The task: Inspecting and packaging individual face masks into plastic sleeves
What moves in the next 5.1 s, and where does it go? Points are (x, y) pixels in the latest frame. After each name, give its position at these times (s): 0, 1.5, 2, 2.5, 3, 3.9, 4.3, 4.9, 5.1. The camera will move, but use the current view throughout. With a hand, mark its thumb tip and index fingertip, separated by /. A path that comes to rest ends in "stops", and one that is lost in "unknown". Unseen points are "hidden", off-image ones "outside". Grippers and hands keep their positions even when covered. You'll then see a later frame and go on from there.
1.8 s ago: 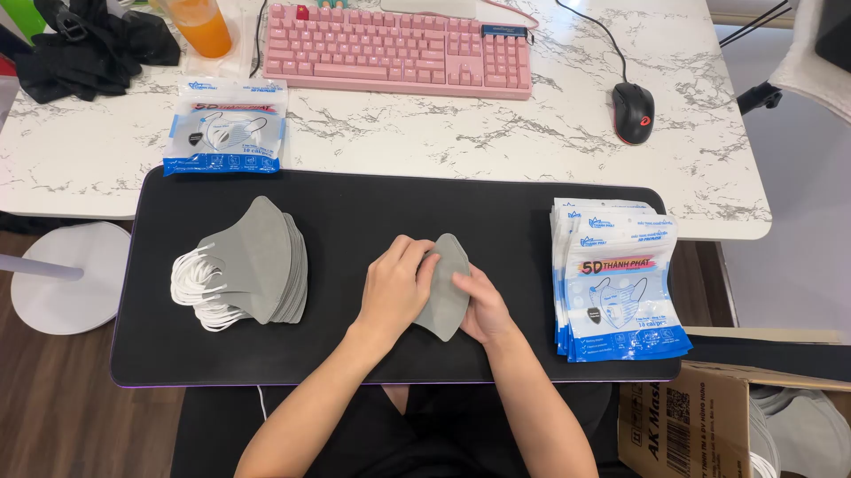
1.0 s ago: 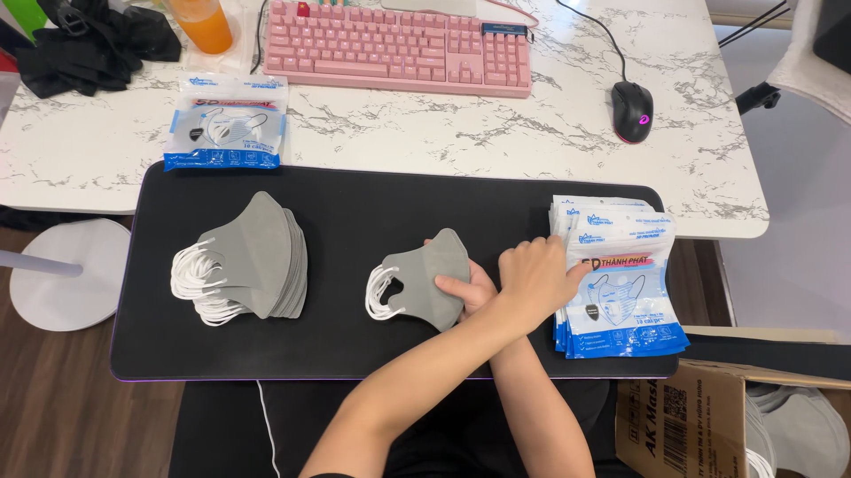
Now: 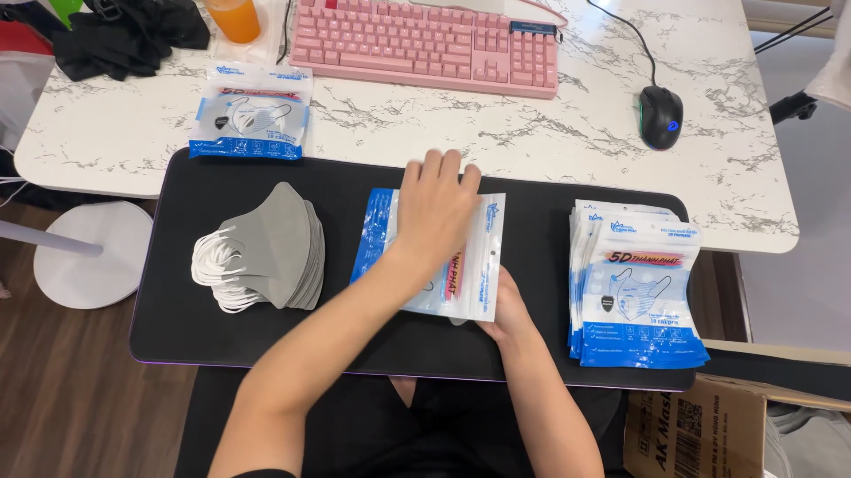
bundle of gray face masks: (457, 319) (493, 271) (498, 283) (478, 296) (480, 316) (485, 302) hidden hidden hidden
blue and white plastic sleeve: (428, 255) (417, 238) (431, 230) (432, 228) (430, 238) (463, 237) (438, 240) (434, 279) (423, 292)
left hand: (473, 196)/(470, 174) (467, 282)/(471, 250) (466, 276)/(501, 250) (472, 279)/(495, 242) (470, 295)/(499, 258) (462, 306)/(481, 271) (449, 299)/(471, 250) (467, 325)/(512, 287) (483, 334)/(533, 305)
right hand: (464, 269)/(454, 251) (483, 272)/(482, 255) (470, 284)/(487, 274) (465, 283)/(465, 271) (464, 290)/(475, 282) (475, 258)/(478, 279) (466, 287)/(489, 270) (456, 309)/(469, 303) (448, 319)/(456, 312)

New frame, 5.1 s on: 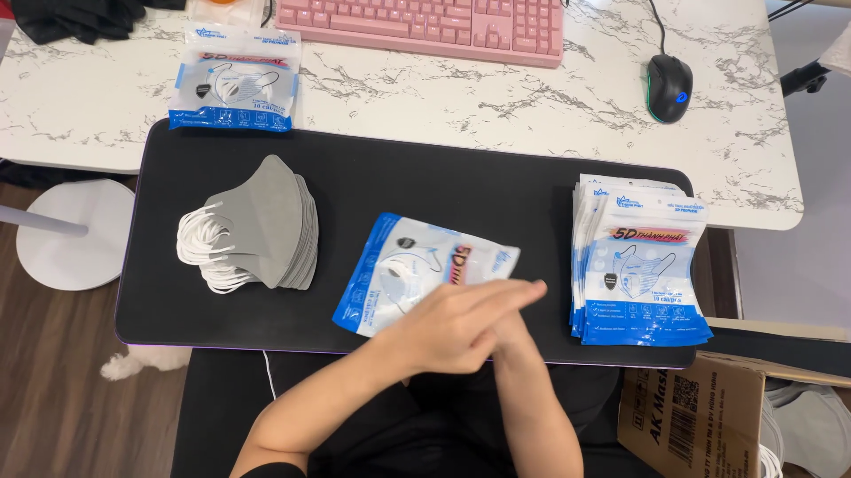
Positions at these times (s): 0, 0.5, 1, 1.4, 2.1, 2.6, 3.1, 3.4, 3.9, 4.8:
blue and white plastic sleeve: (423, 276) (463, 263) (444, 278) (455, 274) (453, 283) (440, 289) (435, 298) (478, 294) (368, 84) (346, 91)
left hand: (486, 318)/(540, 289) (441, 301)/(447, 278) (404, 257)/(405, 251) (405, 261)/(408, 266) (427, 271)/(430, 274) (428, 279)/(431, 284) (439, 293)/(434, 300) (412, 382)/(416, 241) (349, 128)/(359, 77) (421, 212)/(397, 160)
right hand: (447, 303)/(456, 295) (489, 300)/(471, 276) (498, 271)/(508, 260) (509, 262)/(515, 262) (471, 281)/(478, 270) (446, 280)/(449, 283) (450, 282)/(448, 298) (544, 269)/(542, 278) (490, 269)/(510, 240) outside/(604, 455)

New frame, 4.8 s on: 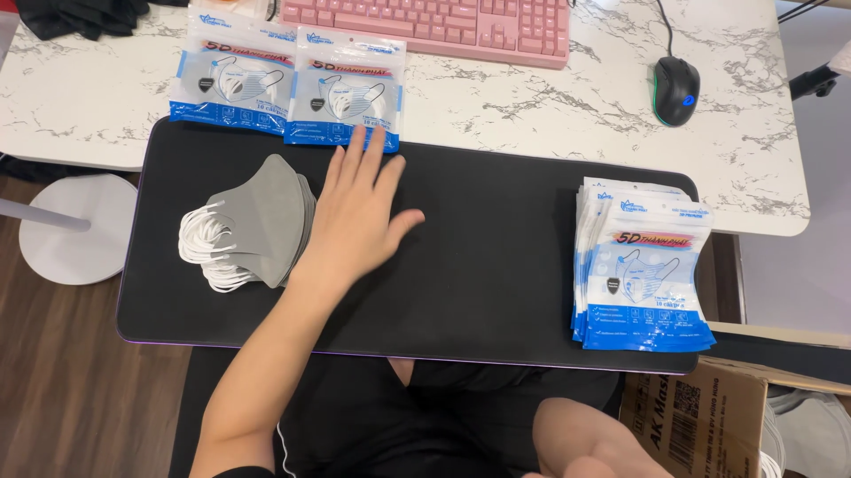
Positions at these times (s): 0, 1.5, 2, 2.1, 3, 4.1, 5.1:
small stack of gray face masks: (261, 220) (270, 223) (300, 246) (358, 278) (453, 266) (450, 257) (450, 257)
gray face mask: hidden hidden hidden (272, 223) (272, 223) (272, 223) (378, 269)
left hand: (421, 214)/(398, 162) (265, 201)/(257, 182) (284, 236)/(286, 222) (345, 260)/(349, 231) (450, 251)/(446, 231) (277, 195)/(269, 184) (343, 257)/(343, 237)
right hand: outside/(600, 468) (521, 305)/(537, 308) (488, 226)/(447, 243) (494, 222)/(437, 236) (453, 266)/(438, 235) (484, 246)/(442, 218) (476, 231)/(439, 219)

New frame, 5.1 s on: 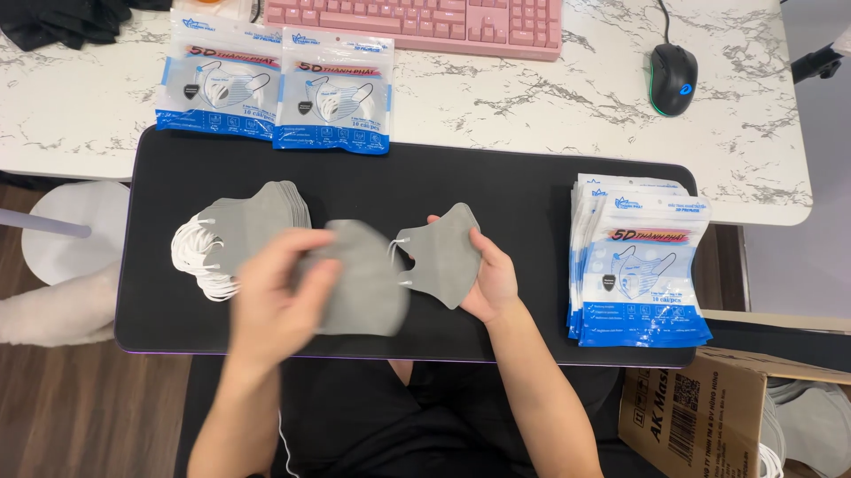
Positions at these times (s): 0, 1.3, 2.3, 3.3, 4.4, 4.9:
gray face mask: (356, 280) (444, 264) hidden hidden hidden hidden
gray face mask: (246, 226) (246, 226) (246, 226) (428, 272) hidden hidden
left hand: (330, 262)/(329, 242) (437, 240)/(443, 222) (269, 206)/(257, 188) (423, 245)/(427, 226) (390, 232)/(391, 212) (259, 214)/(254, 193)
right hand: (467, 228)/(430, 217) (447, 255)/(435, 234) (443, 256)/(430, 223) (457, 256)/(443, 238) (442, 258)/(434, 230) (445, 257)/(433, 224)

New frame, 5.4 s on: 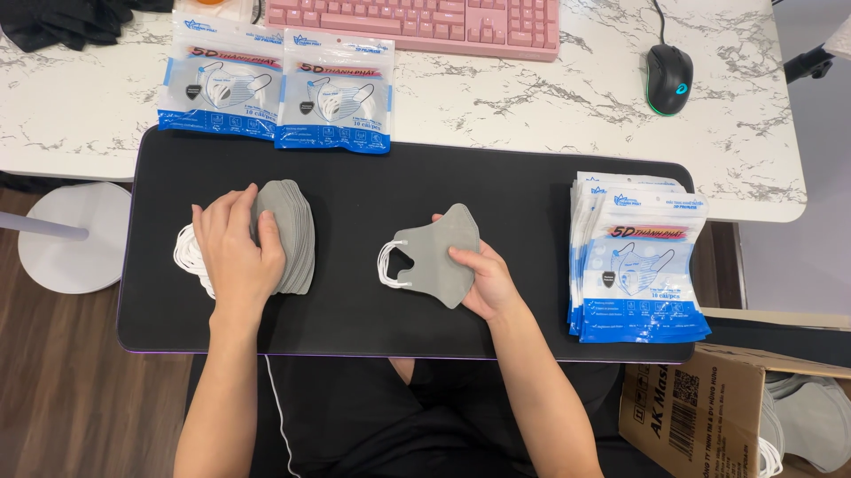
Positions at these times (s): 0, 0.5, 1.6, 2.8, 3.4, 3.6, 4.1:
gray face mask: (273, 236) (265, 236) (446, 265) hidden hidden hidden hidden
gray face mask: hidden hidden (264, 237) (264, 237) (264, 237) (267, 235) (350, 249)
left hand: (265, 211)/(256, 190) (265, 212)/(253, 202) (438, 234)/(440, 218) (262, 204)/(255, 182) (264, 200)/(257, 189) (251, 197)/(247, 192) (335, 216)/(335, 205)
right hand: (447, 250)/(435, 217) (447, 250)/(435, 217) (457, 251)/(445, 234) (444, 255)/(436, 220) stops

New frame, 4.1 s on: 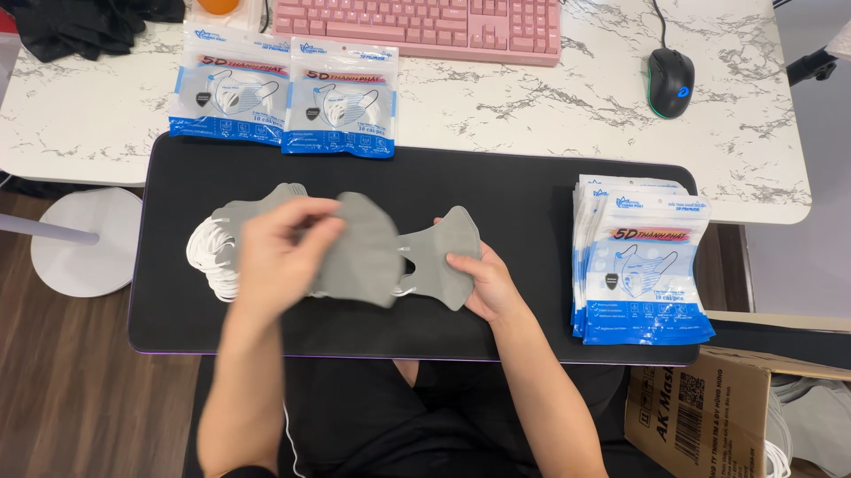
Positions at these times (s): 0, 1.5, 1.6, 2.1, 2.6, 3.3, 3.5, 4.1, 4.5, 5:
gray face mask: (354, 252) (452, 263) (453, 264) hidden hidden hidden hidden hidden hidden hidden
gray face mask: hidden (270, 241) (270, 241) (270, 241) (270, 241) (390, 269) (444, 272) (451, 264) hidden hidden
left hand: (339, 221)/(339, 210) (447, 231)/(445, 221) (446, 232)/(445, 221) (283, 199)/(277, 184) (268, 206)/(264, 199) (372, 234)/(365, 209) (438, 244)/(439, 229) (442, 234)/(444, 224) (400, 225)/(404, 216) (283, 206)/(277, 191)
right hand: (446, 259)/(437, 224) (449, 257)/(443, 240) (449, 257)/(443, 240) (446, 254)/(437, 221) (446, 257)/(437, 223) (447, 257)/(437, 227) (452, 258)/(443, 238) stops

